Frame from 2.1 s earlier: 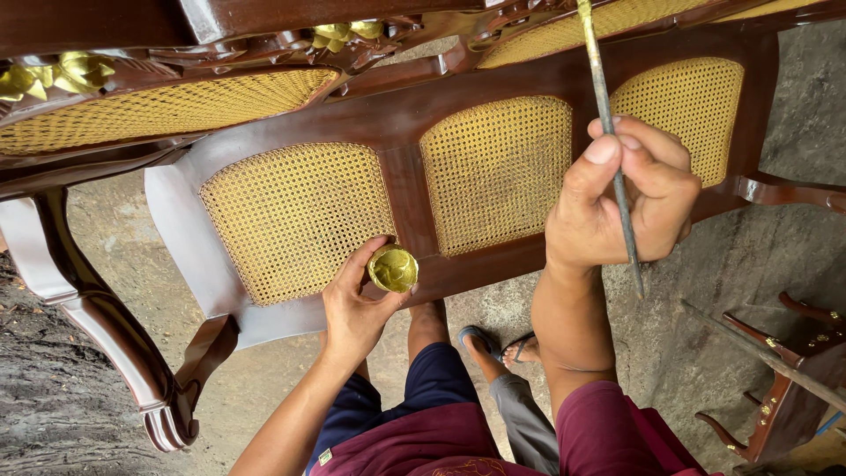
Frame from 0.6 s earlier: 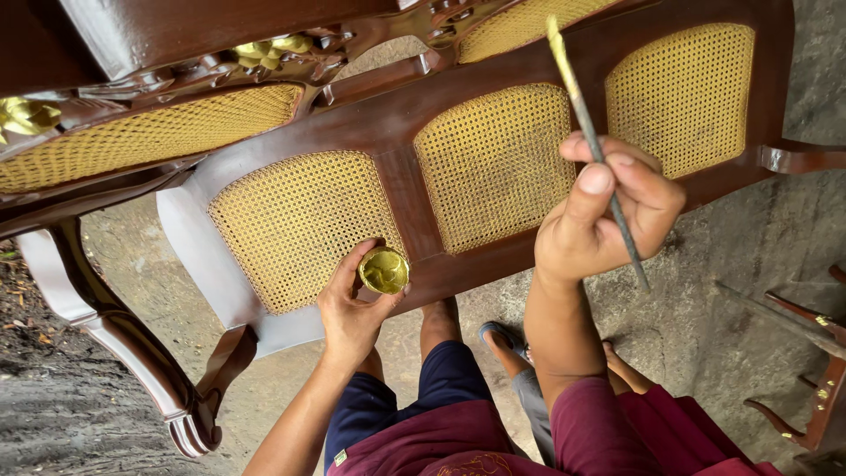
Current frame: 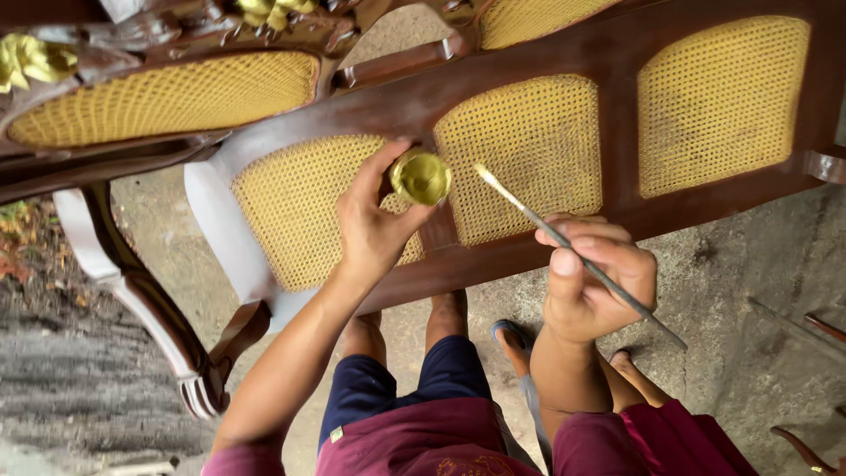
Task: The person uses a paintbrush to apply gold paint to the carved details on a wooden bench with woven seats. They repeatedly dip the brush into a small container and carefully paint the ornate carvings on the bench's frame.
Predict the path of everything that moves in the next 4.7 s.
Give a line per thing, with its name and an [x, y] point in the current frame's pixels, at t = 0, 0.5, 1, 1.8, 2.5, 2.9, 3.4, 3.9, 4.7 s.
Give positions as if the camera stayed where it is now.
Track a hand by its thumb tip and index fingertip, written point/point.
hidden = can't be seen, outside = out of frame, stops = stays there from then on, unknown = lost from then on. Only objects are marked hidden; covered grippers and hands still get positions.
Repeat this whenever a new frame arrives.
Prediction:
thin gray-handled paintbrush: [579, 258] [520, 253] [487, 242] [511, 208] [511, 200] [507, 200] [548, 165] [532, 116] [515, 111]
small cup of gold paint: [420, 177] [423, 169] [409, 170] [401, 173] [388, 167] [389, 168] [401, 170] [354, 205] [343, 214]
left hand: [436, 197]/[403, 140] [438, 191]/[407, 135] [425, 192]/[391, 135] [418, 195]/[385, 138] [410, 187]/[372, 128] [413, 192]/[372, 127] [424, 196]/[385, 128] [378, 228]/[346, 171] [369, 237]/[338, 182]
right hand: [562, 252]/[590, 239] [497, 239]/[520, 227] [464, 226]/[482, 219] [507, 200]/[512, 207] [519, 196]/[518, 198] [518, 199]/[516, 196] [555, 182]/[565, 176] [525, 110]/[539, 113] [511, 109]/[526, 109]

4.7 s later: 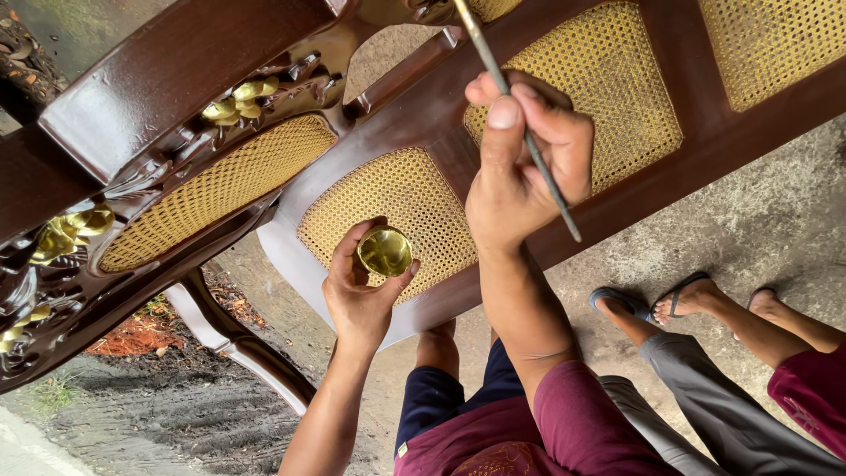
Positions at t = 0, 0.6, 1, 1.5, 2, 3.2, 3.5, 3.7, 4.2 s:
thin gray-handled paintbrush: [513, 108] [531, 103] [532, 96] [526, 98] [525, 104] [562, 87] [594, 58] [587, 35] [607, 58]
small cup of gold paint: [385, 251] [392, 254] [390, 253] [394, 252] [392, 253] [401, 250] [409, 250] stops
left hand: [416, 266]/[371, 222] [420, 268]/[378, 226] [418, 267]/[377, 225] [421, 265]/[380, 224] [420, 268]/[379, 225] [425, 264]/[384, 223] [432, 263]/[391, 222] stops
right hand: [508, 108]/[526, 100] [531, 99]/[539, 105] [528, 92]/[534, 103] [525, 96]/[540, 102] [516, 98]/[533, 102] [569, 107]/[589, 93] [595, 53]/[600, 55] [597, 31]/[600, 37] [611, 64]/[624, 45]

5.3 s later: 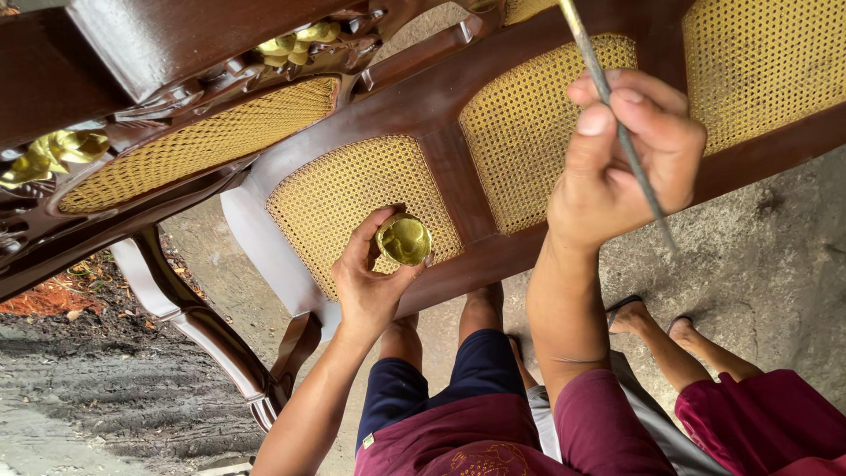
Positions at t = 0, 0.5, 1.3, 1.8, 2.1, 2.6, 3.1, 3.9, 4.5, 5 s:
thin gray-handled paintbrush: [612, 112] [575, 248] [555, 233] [600, 207] [588, 120] [546, 95] [546, 94] [543, 96] [634, 113] [655, 89]
small cup of gold paint: [404, 239] [418, 194] [461, 192] [445, 197] [411, 235] [378, 237] [374, 240] [367, 245] [392, 240] [413, 242]
left hand: [426, 257]/[391, 210] [436, 216]/[399, 164] [477, 214]/[444, 156] [471, 222]/[428, 162] [447, 253]/[401, 198] [414, 257]/[370, 203] [409, 261]/[365, 208] [404, 264]/[358, 212] [421, 262]/[380, 209] [442, 260]/[403, 212]
right hand: [598, 105]/[625, 99] [566, 250]/[586, 231] [552, 237]/[566, 225] [609, 205]/[613, 198] [598, 145]/[607, 132] [548, 118]/[555, 109] [545, 112]/[553, 103] [541, 117]/[544, 106] [621, 118]/[652, 107] [628, 86]/[665, 75]

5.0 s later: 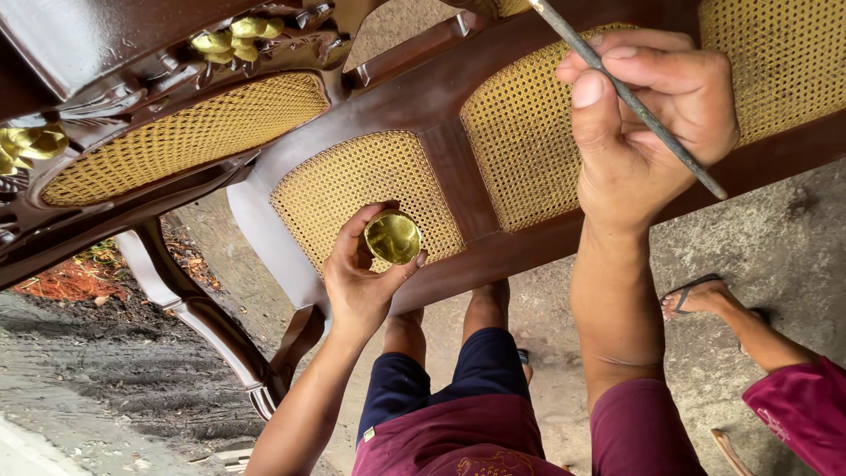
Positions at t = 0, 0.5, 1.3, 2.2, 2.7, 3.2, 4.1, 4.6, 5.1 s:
thin gray-handled paintbrush: [613, 82] [612, 68] [575, 99] [487, 114] [488, 112] [534, 105] [567, 89] [582, 63] [618, 222]
small cup of gold paint: [393, 238] [391, 236] [390, 233] [355, 243] [354, 244] [368, 243] [368, 241] [374, 242] [497, 310]
left hand: [421, 257]/[383, 208] [421, 254]/[379, 205] [421, 251]/[378, 201] [392, 261]/[347, 213] [389, 261]/[344, 212] [401, 260]/[356, 211] [400, 258]/[358, 210] [408, 259]/[363, 209] [527, 336]/[489, 273]
right hand: [584, 78]/[625, 66] [588, 62]/[627, 47] [573, 112]/[595, 107] [484, 121]/[504, 120] [484, 118]/[502, 120] [540, 117]/[548, 121] [577, 87]/[577, 101] [605, 65]/[587, 80] [638, 232]/[634, 222]

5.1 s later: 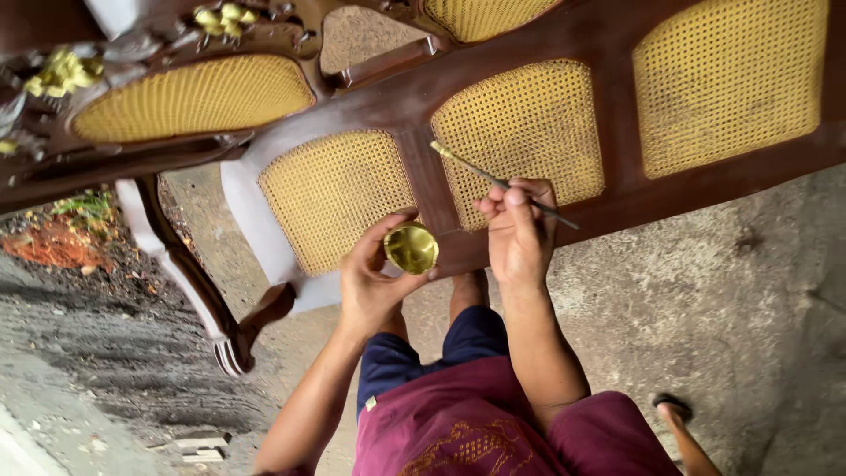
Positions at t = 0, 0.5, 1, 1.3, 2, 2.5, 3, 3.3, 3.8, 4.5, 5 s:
thin gray-handled paintbrush: [505, 186] [491, 365] outside outside outside outside outside outside outside outside outside
small cup of gold paint: [411, 247] [488, 452] outside outside outside outside outside outside outside outside outside
left hand: [433, 272]/[406, 217] outside/[487, 421] outside outside outside outside outside outside outside outside outside
right hand: [517, 194]/[518, 188] [513, 370]/[509, 359] outside outside outside outside outside outside outside outside outside

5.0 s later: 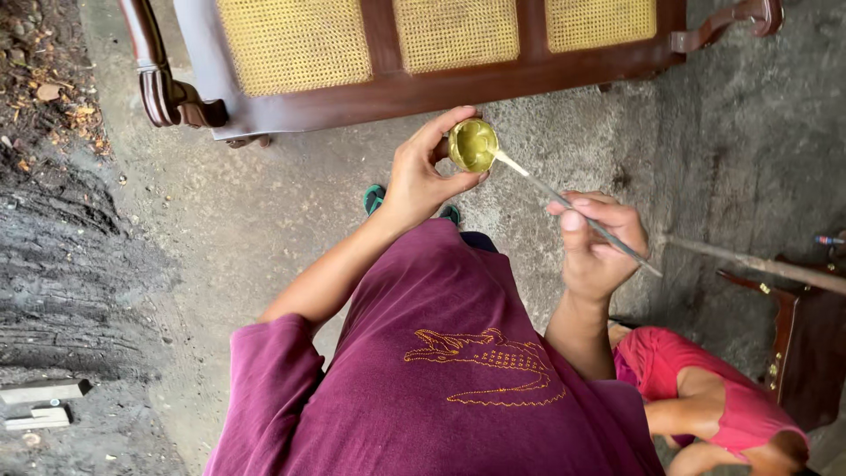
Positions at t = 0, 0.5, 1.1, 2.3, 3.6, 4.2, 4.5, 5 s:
thin gray-handled paintbrush: [574, 210] [534, 215] [531, 167] outside outside outside outside outside
small cup of gold paint: [473, 145] [459, 155] [454, 136] outside outside stops
left hand: [485, 175]/[471, 108] [471, 183]/[460, 121] [466, 162]/[454, 97] outside outside stops
right hand: [569, 213]/[585, 204] [518, 207]/[531, 202] [542, 166]/[546, 165] outside outside outside outside outside

